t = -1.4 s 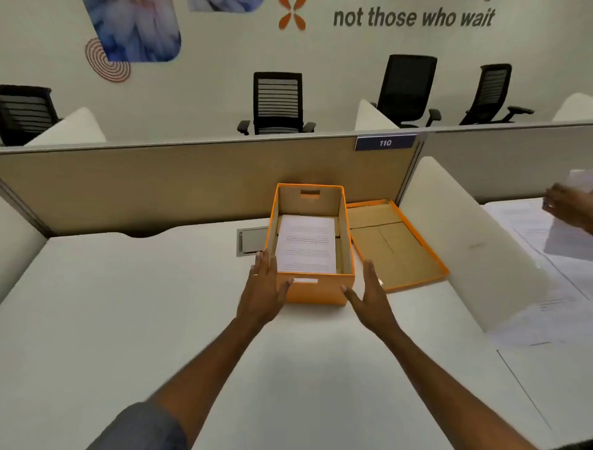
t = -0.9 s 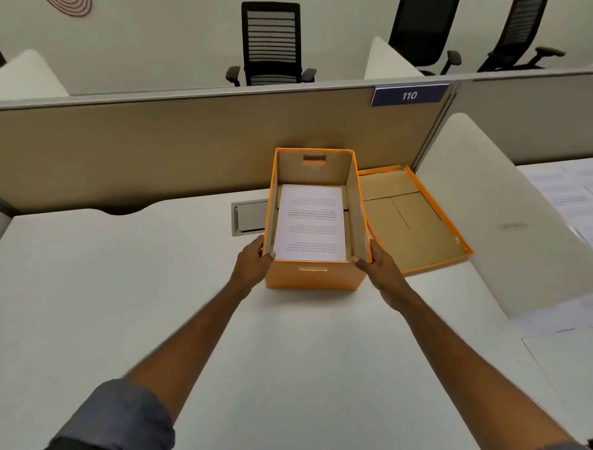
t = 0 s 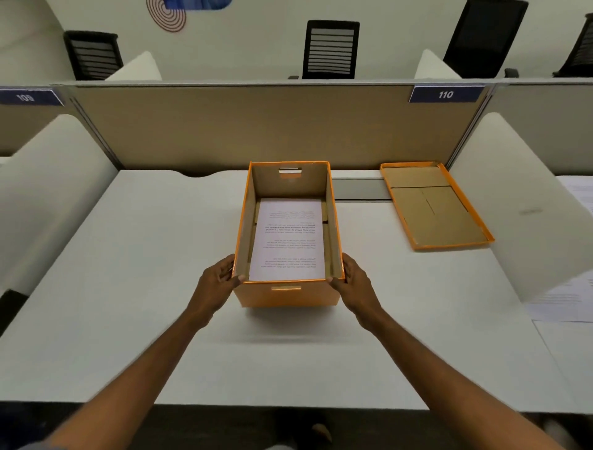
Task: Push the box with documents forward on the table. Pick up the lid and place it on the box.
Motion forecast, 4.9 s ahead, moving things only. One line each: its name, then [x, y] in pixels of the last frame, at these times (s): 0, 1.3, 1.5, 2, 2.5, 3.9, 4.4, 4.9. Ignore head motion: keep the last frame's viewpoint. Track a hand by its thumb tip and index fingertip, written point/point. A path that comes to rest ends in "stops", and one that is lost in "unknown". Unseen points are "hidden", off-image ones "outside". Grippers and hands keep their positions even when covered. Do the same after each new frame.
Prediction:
orange cardboard box with documents: [288, 236] [266, 248] stops
orange box lid: [433, 205] [433, 205] [433, 205] [433, 205] [426, 213] [423, 211] [352, 181] [323, 142]
left hand: [245, 278]/[243, 254] [403, 259]/[393, 228] [429, 246]/[419, 220] [438, 247]/[430, 233] [415, 260]/[413, 255] [388, 249]/[377, 220] [339, 235]/[384, 218] [287, 183]/[266, 164]
right hand: [328, 276]/[333, 254] [438, 266]/[465, 246] [460, 252]/[482, 234] [465, 249]/[475, 236] [466, 253]/[475, 241] [485, 266]/[497, 248] [438, 223]/[440, 205] [321, 224]/[309, 231]

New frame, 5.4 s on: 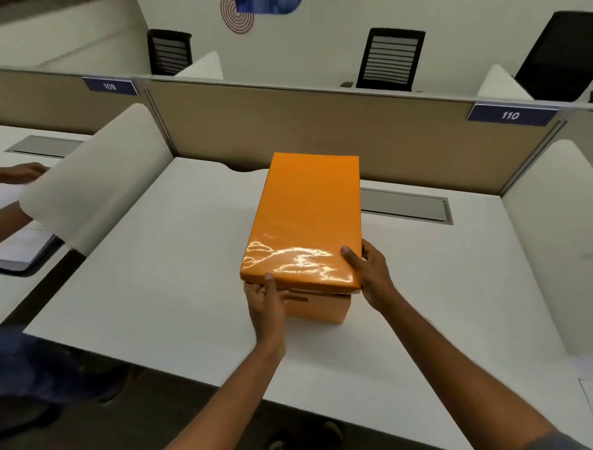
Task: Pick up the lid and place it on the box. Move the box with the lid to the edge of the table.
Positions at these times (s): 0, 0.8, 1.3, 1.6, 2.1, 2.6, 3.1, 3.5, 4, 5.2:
orange cardboard box with documents: [310, 304] [310, 304] [310, 304] [310, 304] [310, 304] [310, 304] [310, 304] [310, 304] [289, 309] [163, 235]
orange box lid: [308, 219] [306, 238] [306, 231] [308, 233] [317, 248] [314, 250] [305, 234] [304, 233] [301, 234] [178, 172]
left hand: [271, 275]/[266, 275] [264, 277]/[250, 260] [261, 264]/[248, 249] [250, 234]/[245, 231] [277, 176]/[272, 172] [280, 179]/[272, 174] [283, 255]/[287, 235] [283, 259]/[287, 236] [256, 270]/[254, 251] [118, 205]/[122, 189]
right hand: [344, 249]/[347, 240] [342, 268]/[356, 252] [339, 256]/[353, 242] [350, 225]/[355, 232] [343, 181]/[355, 173] [342, 184]/[350, 178] [298, 252]/[312, 234] [297, 251]/[311, 232] [333, 287]/[339, 275] [188, 213]/[204, 204]

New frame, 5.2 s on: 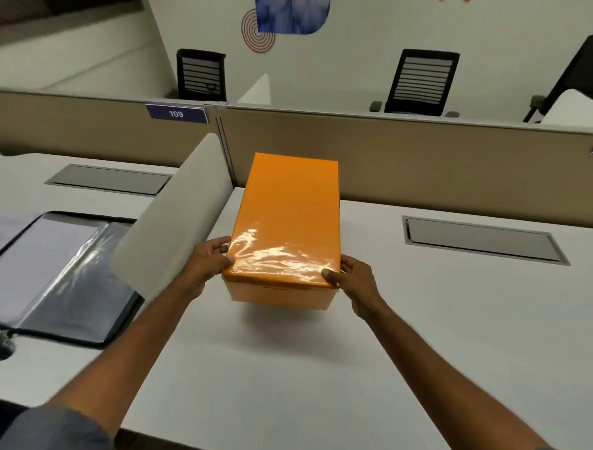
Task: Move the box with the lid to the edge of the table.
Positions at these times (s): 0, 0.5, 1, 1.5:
orange cardboard box with documents: [281, 295] [236, 259] [233, 247] [226, 244]
orange box lid: [289, 217] [247, 198] [239, 190] [238, 185]
left hand: [232, 261]/[228, 239] [192, 231]/[204, 224] [217, 221]/[214, 208] [218, 220]/[214, 206]
right hand: [323, 273]/[330, 257] [270, 237]/[278, 230] [247, 225]/[260, 205] [231, 238]/[240, 221]

